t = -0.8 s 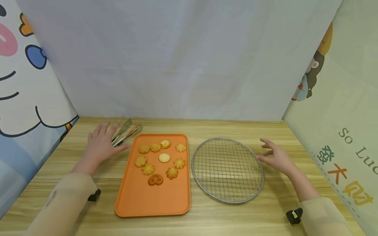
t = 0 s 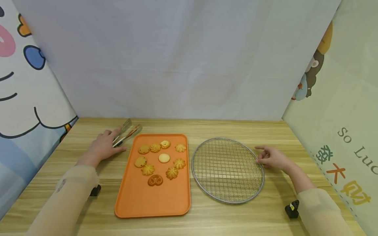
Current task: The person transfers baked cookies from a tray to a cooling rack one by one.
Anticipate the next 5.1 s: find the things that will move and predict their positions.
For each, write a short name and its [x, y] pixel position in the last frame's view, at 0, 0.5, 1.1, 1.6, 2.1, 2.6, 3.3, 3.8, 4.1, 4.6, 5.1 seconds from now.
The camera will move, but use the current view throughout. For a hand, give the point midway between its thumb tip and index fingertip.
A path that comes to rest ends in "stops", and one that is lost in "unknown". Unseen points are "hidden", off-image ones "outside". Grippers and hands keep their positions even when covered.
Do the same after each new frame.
metal tongs: [122, 136] [122, 135] [121, 136] [121, 136] [120, 135] [120, 132] [119, 130] [122, 135] [124, 141] [123, 149] [123, 163]
left hand: [126, 135] [125, 135] [122, 139] [122, 137] [121, 137] [120, 136] [121, 132] [125, 137] [126, 142] [124, 150] [126, 161]

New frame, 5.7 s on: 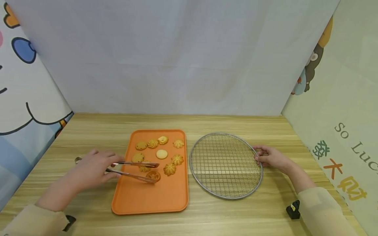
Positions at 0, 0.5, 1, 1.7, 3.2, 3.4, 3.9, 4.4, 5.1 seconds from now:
metal tongs: [122, 168] [124, 170] [125, 168] [127, 167] [129, 162] [131, 158] [139, 145] [154, 133] [178, 128]
pretzel-shaped cookie: [153, 176] [153, 176] [155, 175] [157, 175] [159, 170] [162, 164] [169, 150] [183, 138] [204, 131]
left hand: [125, 167] [125, 168] [126, 167] [128, 166] [131, 161] [132, 157] [139, 145] [153, 133] [176, 128]

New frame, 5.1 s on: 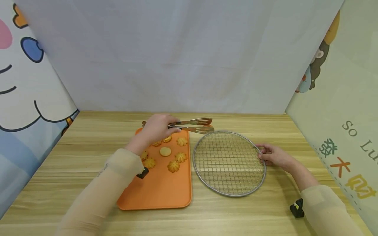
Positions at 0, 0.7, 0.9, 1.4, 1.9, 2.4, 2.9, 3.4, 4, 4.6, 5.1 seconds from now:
metal tongs: [182, 126] [194, 131] [196, 132] [199, 135] [198, 134] [195, 130] [189, 122] [180, 120] [166, 127] [152, 144] [146, 157]
pretzel-shaped cookie: [207, 128] [215, 134] [217, 137] [217, 141] stops
left hand: [179, 126] [191, 130] [193, 132] [194, 135] [194, 134] [191, 130] [185, 123] [178, 122] [164, 129] [151, 145] [145, 156]

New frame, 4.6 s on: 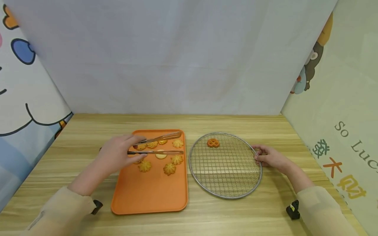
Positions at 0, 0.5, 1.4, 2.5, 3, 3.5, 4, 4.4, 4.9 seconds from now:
metal tongs: [148, 146] [142, 159] [143, 166] [145, 166] [144, 163] [147, 151] [154, 141] [163, 137] [173, 137]
flower-shaped cookie: [169, 169] [169, 169] [169, 169] [171, 168] [172, 164] [176, 152] [184, 142] [192, 137] [199, 138]
left hand: [147, 147] [141, 159] [141, 165] [141, 165] [141, 162] [144, 152] [153, 143] [161, 138] [169, 138]

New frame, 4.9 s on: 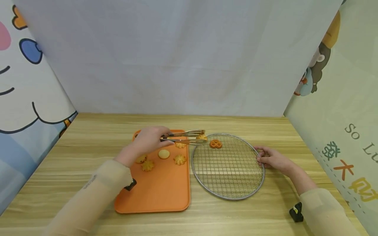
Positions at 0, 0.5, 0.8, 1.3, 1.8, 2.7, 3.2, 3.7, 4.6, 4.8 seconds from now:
metal tongs: [175, 138] [181, 142] [182, 142] [184, 144] [184, 143] [181, 140] [176, 138] [167, 141] [154, 154] [152, 156]
flower-shaped cookie: [202, 138] [205, 143] [206, 143] [206, 146] stops
left hand: [172, 138] [177, 143] [178, 144] [180, 145] [179, 145] [177, 141] [172, 140] [164, 142] [151, 156] [151, 157]

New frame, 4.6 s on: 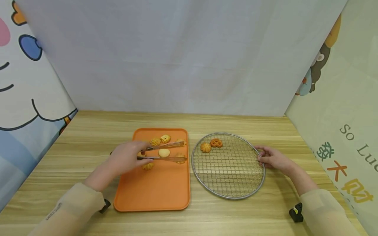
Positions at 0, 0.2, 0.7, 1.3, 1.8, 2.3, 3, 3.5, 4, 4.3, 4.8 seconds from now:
metal tongs: [154, 153] [153, 155] [153, 156] [154, 157] [154, 157] [155, 156] [160, 151] [171, 149] [177, 150] stops
flower-shaped cookie: [180, 159] [180, 159] [180, 159] [180, 159] [181, 158] [182, 158] [187, 154] [197, 152] [202, 154] [204, 156] [203, 157]
left hand: [152, 154] [152, 156] [152, 157] [153, 157] [153, 157] [153, 157] [158, 152] [166, 151] [173, 151] [175, 153] [174, 154]

